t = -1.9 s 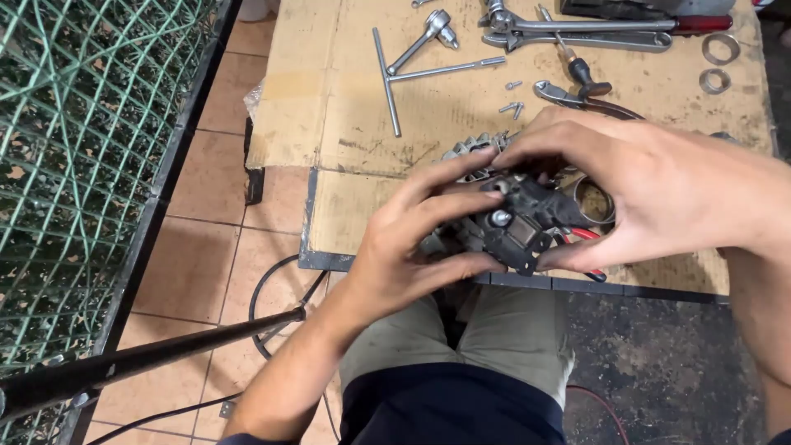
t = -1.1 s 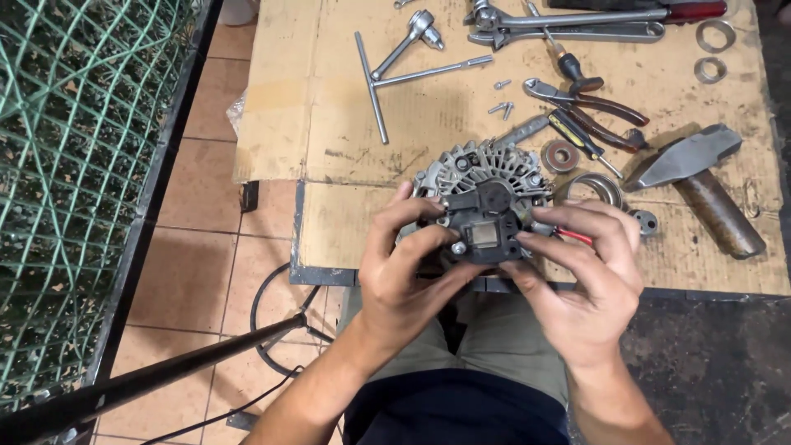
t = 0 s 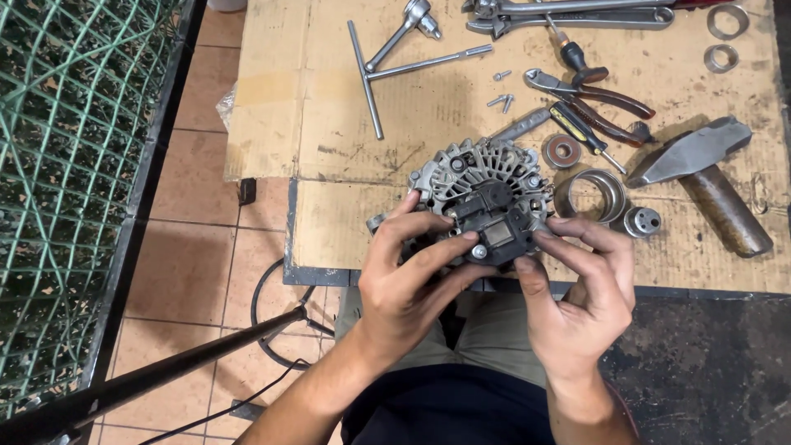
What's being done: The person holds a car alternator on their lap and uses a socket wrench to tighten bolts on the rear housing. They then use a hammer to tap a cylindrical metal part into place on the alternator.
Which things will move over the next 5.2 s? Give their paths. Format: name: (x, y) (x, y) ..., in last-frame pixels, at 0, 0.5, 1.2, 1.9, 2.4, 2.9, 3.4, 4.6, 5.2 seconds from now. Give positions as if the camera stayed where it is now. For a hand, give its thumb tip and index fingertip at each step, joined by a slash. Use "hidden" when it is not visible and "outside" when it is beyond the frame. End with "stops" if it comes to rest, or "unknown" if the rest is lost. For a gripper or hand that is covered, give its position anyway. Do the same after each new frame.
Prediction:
silver car alternator: (480, 204) (480, 204) (480, 203) (479, 201) (478, 201) (478, 204) (471, 205) (468, 222) (466, 237)
black voltage regulator: (492, 222) (487, 221) (487, 222) (485, 221) (483, 223) (481, 225) (484, 226) (489, 226) (479, 238)
left hand: (483, 268)/(466, 235) (473, 268)/(453, 234) (472, 267)/(461, 223) (462, 263)/(452, 220) (450, 253)/(441, 227) (445, 255)/(433, 231) (449, 266)/(439, 234) (480, 284)/(430, 242) (479, 278)/(450, 252)
right hand: (526, 257)/(544, 239) (520, 255)/(533, 245) (507, 261)/(527, 229) (525, 260)/(531, 249) (526, 257)/(533, 249) (517, 257)/(521, 243) (532, 251)/(532, 235) (502, 263)/(515, 237) (494, 274)/(504, 240)

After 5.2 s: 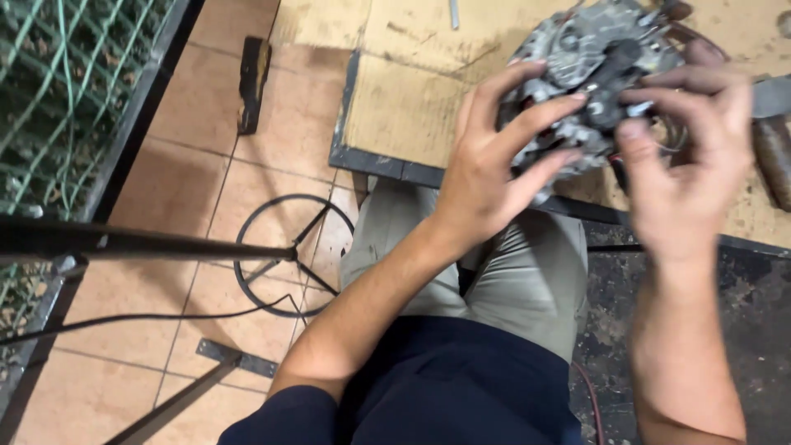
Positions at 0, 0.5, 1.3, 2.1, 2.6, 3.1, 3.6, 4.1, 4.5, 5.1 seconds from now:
silver car alternator: (591, 89) (609, 77) (590, 87) (594, 90) (618, 61) (614, 54) (600, 48) (597, 49) stops
black voltage regulator: (608, 89) (607, 94) (589, 109) (595, 111) (622, 85) (617, 76) (615, 84) stops
small steel bolt: outside outside outside outside outside (696, 18) (577, 65) (580, 57) (585, 45) (586, 45)
left hand: (576, 155)/(574, 100) (555, 132)/(590, 88) (568, 175)/(569, 98) (576, 172)/(574, 98) (587, 159)/(595, 62) (602, 127)/(569, 53) (602, 119)/(575, 56) stops
right hand: (627, 121)/(633, 96) (586, 158)/(619, 113) outside outside outside (709, 8)/outside (599, 87)/(589, 45) (608, 87)/(588, 49) (603, 70)/(587, 47) (600, 94)/(587, 65)

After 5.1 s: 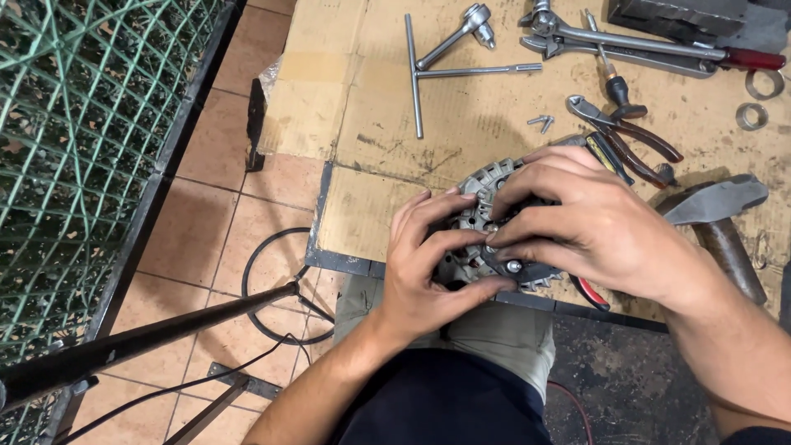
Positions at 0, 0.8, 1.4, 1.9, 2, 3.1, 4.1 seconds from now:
silver car alternator: (504, 225) (504, 225) (504, 226) (517, 228) (516, 227) (520, 227) (500, 253)
small steel bolt: (491, 230) (491, 230) (492, 239) (508, 237) stops
small steel bolt: (536, 120) (536, 120) (536, 120) (536, 120) (536, 120) (586, 127) (567, 232)
small steel bolt: (546, 124) (546, 124) (546, 124) (546, 124) (546, 124) (595, 125) (594, 258)
left hand: (511, 284)/(484, 234) (510, 284)/(484, 234) (508, 283)/(483, 233) (509, 273)/(495, 235) (513, 258)/(500, 233) (517, 271)/(534, 218) (569, 256)/(585, 231)
right hand: (509, 263)/(497, 238) (507, 263)/(496, 243) (503, 264)/(488, 238) (634, 99)/(640, 81) (589, 120)/(581, 102) (596, 134)/(601, 115) (607, 286)/(625, 264)

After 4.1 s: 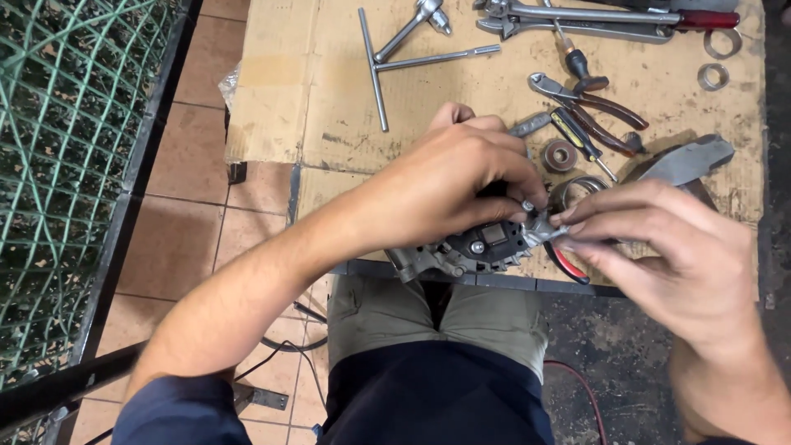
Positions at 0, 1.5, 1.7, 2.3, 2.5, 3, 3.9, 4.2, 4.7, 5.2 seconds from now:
silver car alternator: (470, 235) (468, 239) (470, 240) (468, 244) (469, 243) (475, 246) (474, 212) stops
ratchet wrench: (409, 26) (409, 26) (409, 26) (409, 26) (409, 26) (409, 26) outside (519, 41) (515, 41) (488, 104)
chrome socket with adapter: (440, 22) (440, 22) (440, 22) (440, 22) (440, 22) (440, 22) (449, 10) (512, 10) (498, 46) (450, 122)
small steel bolt: (528, 206) hidden hidden hidden hidden hidden (510, 225) stops
small steel bolt: (556, 230) (521, 241) (522, 239) (523, 240) (521, 238) (517, 240) stops
left hand: (525, 229)/(538, 203) (510, 235)/(509, 214) (510, 227)/(515, 221) (520, 228)/(514, 214) (523, 231)/(519, 208) (517, 237)/(525, 219) (430, 18)/outside (530, 25)/outside (490, 60)/(487, 52) (463, 146)/(460, 100)
right hand: (566, 254)/(579, 232) (530, 253)/(533, 233) (526, 243)/(535, 229) (512, 254)/(536, 225) (505, 249)/(536, 226) (514, 255)/(535, 229) (546, 105)/(550, 85) (551, 32)/(532, 4) (511, 54)/(520, 38) (493, 85)/(491, 49)

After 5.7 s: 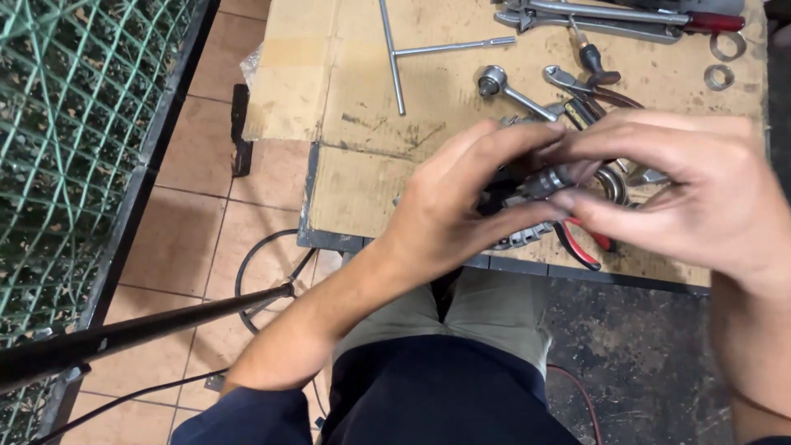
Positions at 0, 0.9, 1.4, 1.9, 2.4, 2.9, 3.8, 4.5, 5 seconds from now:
chrome socket with adapter: (546, 183) (544, 191) (545, 193) (542, 200) (541, 193) stops
left hand: (560, 216)/(546, 131) (498, 269)/(472, 175) (498, 271)/(474, 179) (496, 269)/(475, 180) (496, 267)/(476, 180) (496, 264)/(476, 179) stops
right hand: (556, 207)/(560, 157) (553, 223)/(526, 163) (538, 219)/(609, 184) (565, 232)/(522, 177) (542, 215)/(604, 189) (529, 205)/(576, 184) (551, 228)/(531, 159) (541, 228)/(531, 156) (545, 214)/(600, 192)

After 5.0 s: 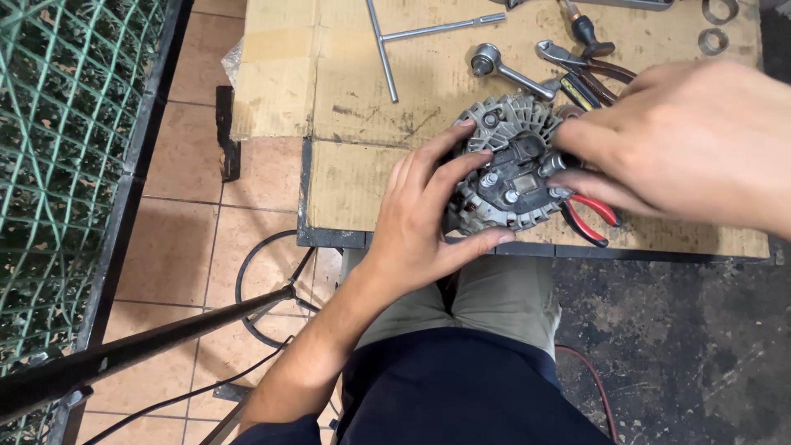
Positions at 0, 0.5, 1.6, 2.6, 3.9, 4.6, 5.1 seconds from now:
chrome socket with adapter: (555, 162) (559, 161) (558, 161) (551, 161) (498, 166) stops
left hand: (511, 236)/(485, 154) (510, 237)/(485, 153) (513, 236)/(485, 153) (513, 234)/(485, 153) (494, 203)/(478, 163) (489, 185)/(486, 162) (505, 188)/(499, 151)
right hand: (556, 185)/(612, 157) (544, 211)/(553, 125) (563, 200)/(547, 115) (553, 174)/(591, 146) (497, 197)/(547, 151) (502, 201)/(542, 145) (501, 190)/(529, 144)

